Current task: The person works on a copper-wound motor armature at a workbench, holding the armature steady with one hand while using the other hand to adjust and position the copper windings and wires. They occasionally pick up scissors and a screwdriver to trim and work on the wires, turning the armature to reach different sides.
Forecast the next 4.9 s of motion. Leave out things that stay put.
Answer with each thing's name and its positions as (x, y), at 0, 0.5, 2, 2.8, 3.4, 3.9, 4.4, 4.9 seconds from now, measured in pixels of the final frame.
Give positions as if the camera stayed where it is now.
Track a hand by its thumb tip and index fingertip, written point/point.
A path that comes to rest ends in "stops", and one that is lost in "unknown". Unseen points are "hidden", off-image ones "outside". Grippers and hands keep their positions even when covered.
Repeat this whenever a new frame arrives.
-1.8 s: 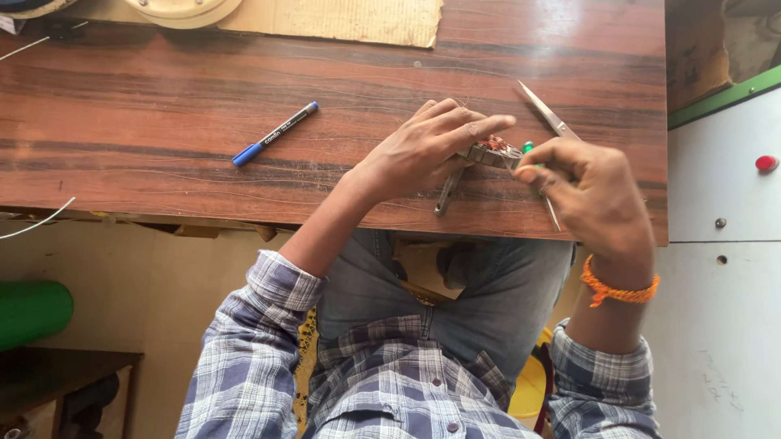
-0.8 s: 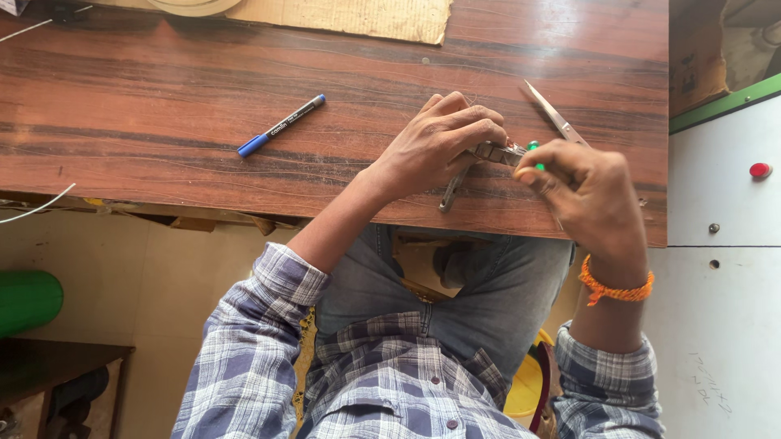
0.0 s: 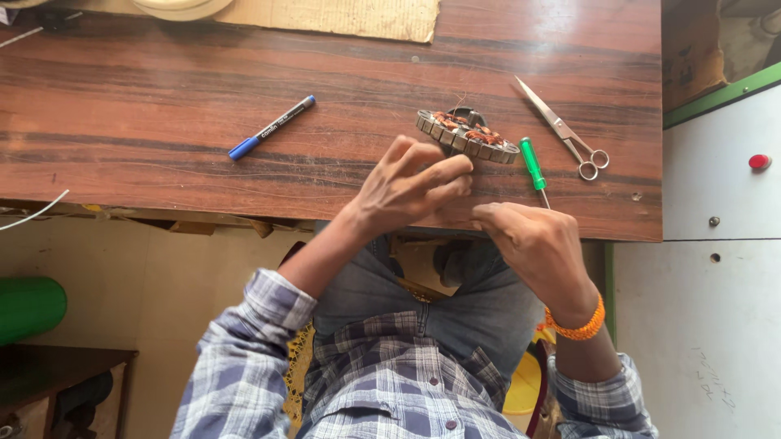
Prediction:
copper-wound motor armature: (466, 134) (458, 131) (477, 144) (458, 133) (477, 133) (483, 146) (474, 144) (471, 135)
left hand: (452, 194)/(462, 181) (460, 166)/(458, 174) (451, 175)/(485, 160) (456, 179)/(457, 177) (471, 154)/(469, 159) (478, 169)/(515, 102) (460, 168)/(500, 135) (453, 194)/(473, 183)
right hand: (479, 224)/(478, 214) (486, 118)/(487, 114) (458, 198)/(457, 189) (489, 124)/(490, 121) (507, 96)/(515, 94) (554, 106)/(557, 106) (487, 192)/(481, 185) (468, 226)/(466, 222)

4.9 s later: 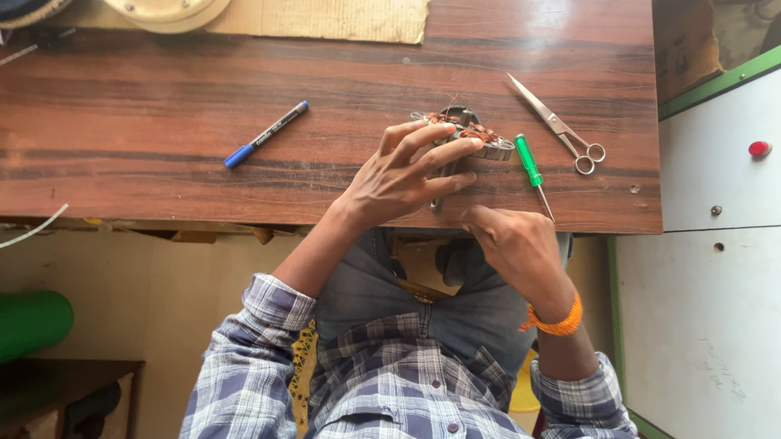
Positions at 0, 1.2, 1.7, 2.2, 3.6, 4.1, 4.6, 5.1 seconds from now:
copper-wound motor armature: (466, 134) (470, 133) (476, 146) (476, 144) (475, 133) (481, 135) (481, 145) (475, 144)
left hand: (451, 193)/(470, 182) (471, 153)/(457, 149) (465, 166)/(498, 100) (461, 160)/(501, 121) (475, 160)/(470, 159) (477, 149)/(492, 121) (467, 162)/(498, 107) (456, 157)/(501, 132)
right hand: (467, 225)/(465, 221) (513, 99)/(515, 94) (519, 158)/(519, 153) (470, 185)/(464, 177) (501, 98)/(507, 91) (507, 100)/(514, 96) (531, 148)/(533, 143) (470, 190)/(469, 186)

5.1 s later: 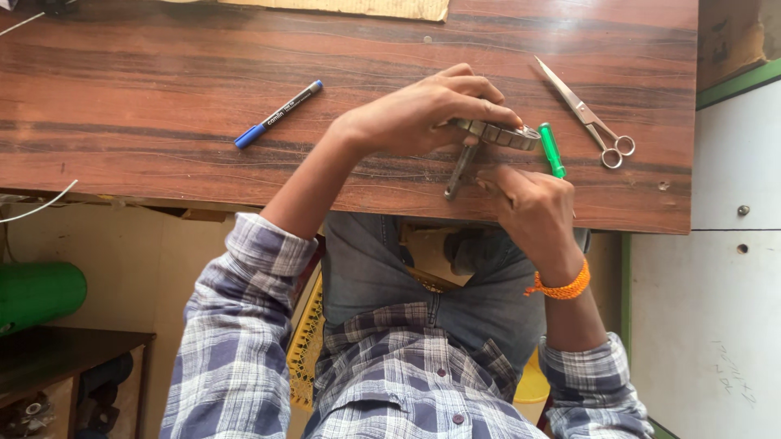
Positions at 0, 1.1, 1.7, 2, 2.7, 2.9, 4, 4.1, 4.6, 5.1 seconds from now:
copper-wound motor armature: (494, 132) (484, 117) (499, 124) (497, 136) (495, 130) (484, 121) (487, 120) (488, 119) (497, 132) (493, 128)
left hand: (473, 144)/(523, 119) (473, 155)/(470, 159) (483, 146)/(522, 112) (480, 151)/(524, 84) (466, 146)/(514, 123) (470, 178)/(487, 170) (486, 142)/(478, 130) (490, 147)/(513, 124) (479, 154)/(521, 100) (475, 150)/(522, 109)
right hand: (486, 180)/(485, 176) (515, 96)/(512, 93) (549, 93)/(554, 90) (573, 128)/(574, 124) (490, 187)/(488, 189) (490, 217)/(490, 215) (522, 91)/(531, 86) (525, 88)/(531, 88) (534, 156)/(531, 147) (487, 183)/(483, 175)

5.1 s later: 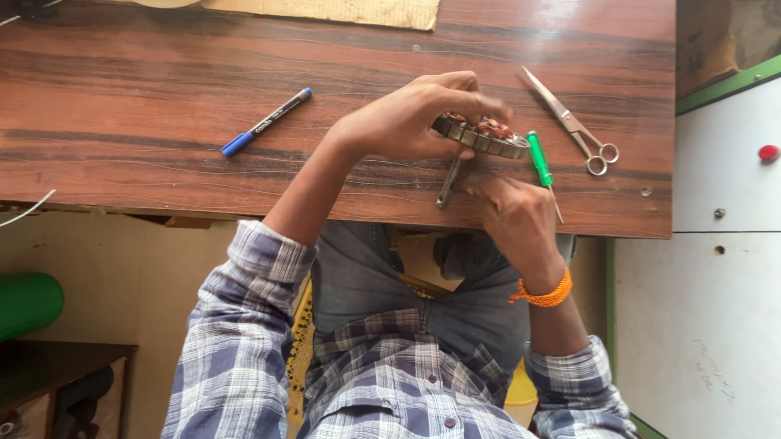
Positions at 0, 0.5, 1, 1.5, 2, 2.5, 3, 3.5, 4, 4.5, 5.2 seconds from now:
copper-wound motor armature: (482, 135) (472, 126) (470, 125) (490, 137) (473, 141) (473, 143) (464, 129) (458, 125) (471, 127) stops
left hand: (465, 157)/(509, 117) (468, 186)/(460, 179) (463, 152)/(458, 156) (477, 166)/(505, 114) (456, 162)/(490, 119) (456, 161)/(491, 121) (455, 196)/(460, 185) (459, 166)/(458, 171) (480, 157)/(470, 158) (459, 160)/(480, 68) (444, 175)/(482, 169)
right hand: (476, 189)/(472, 181) (503, 175)/(504, 169) (498, 105)/(498, 101) (524, 104)/(525, 98) (495, 177)/(493, 166) (479, 190)/(466, 183) (489, 205)/(491, 197) (484, 116)/(486, 109) (520, 93)/(519, 92) (541, 133)/(536, 130) (466, 203)/(466, 202)

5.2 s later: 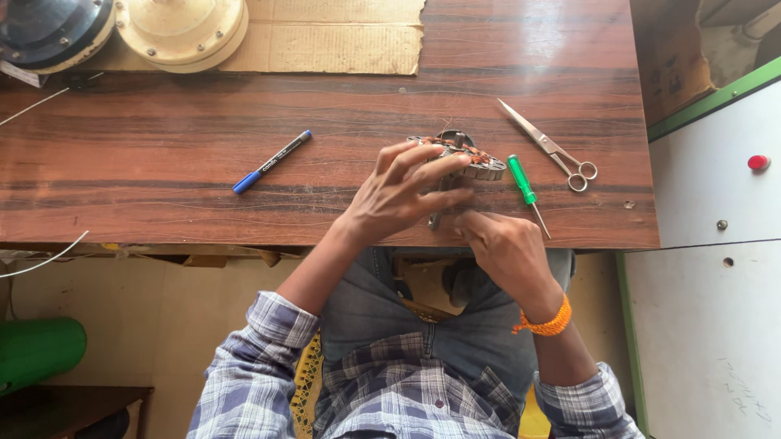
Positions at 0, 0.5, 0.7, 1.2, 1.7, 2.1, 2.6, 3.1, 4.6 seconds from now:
left hand: (439, 201)/(473, 193) (455, 207)/(451, 198) (452, 196)/(450, 195) (463, 176)/(454, 170) (455, 190)/(477, 123) (451, 185)/(482, 153) (453, 180)/(489, 134) (450, 178)/(483, 152) (461, 172)/(456, 183)
right hand: (462, 226)/(463, 225) (474, 177)/(483, 174) (474, 141)/(475, 138) (504, 122)/(503, 114) (509, 179)/(510, 175) (473, 202)/(472, 196) (461, 191)/(450, 181) (455, 200)/(443, 188) (487, 119)/(491, 120)

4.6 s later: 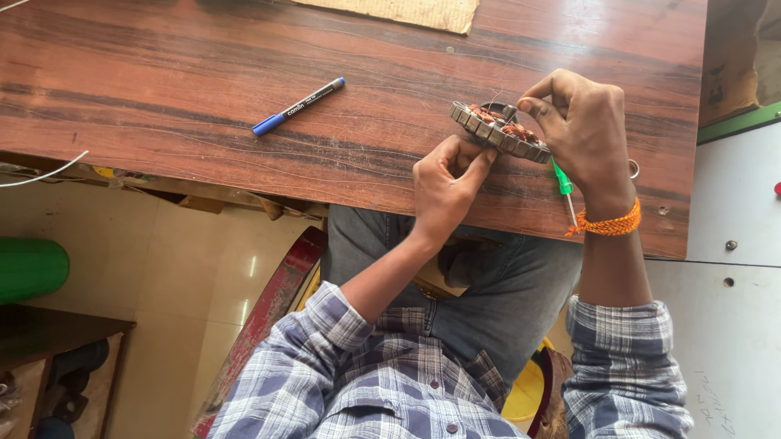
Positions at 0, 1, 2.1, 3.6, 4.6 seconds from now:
left hand: (488, 152)/(481, 162) (490, 154)/(527, 127) (481, 185)/(486, 172) (485, 158)/(517, 118) (481, 180)/(473, 174)
right hand: (527, 100)/(531, 101) (500, 181)/(498, 173) (507, 165)/(517, 163) (519, 179)/(521, 173) (510, 163)/(520, 161)

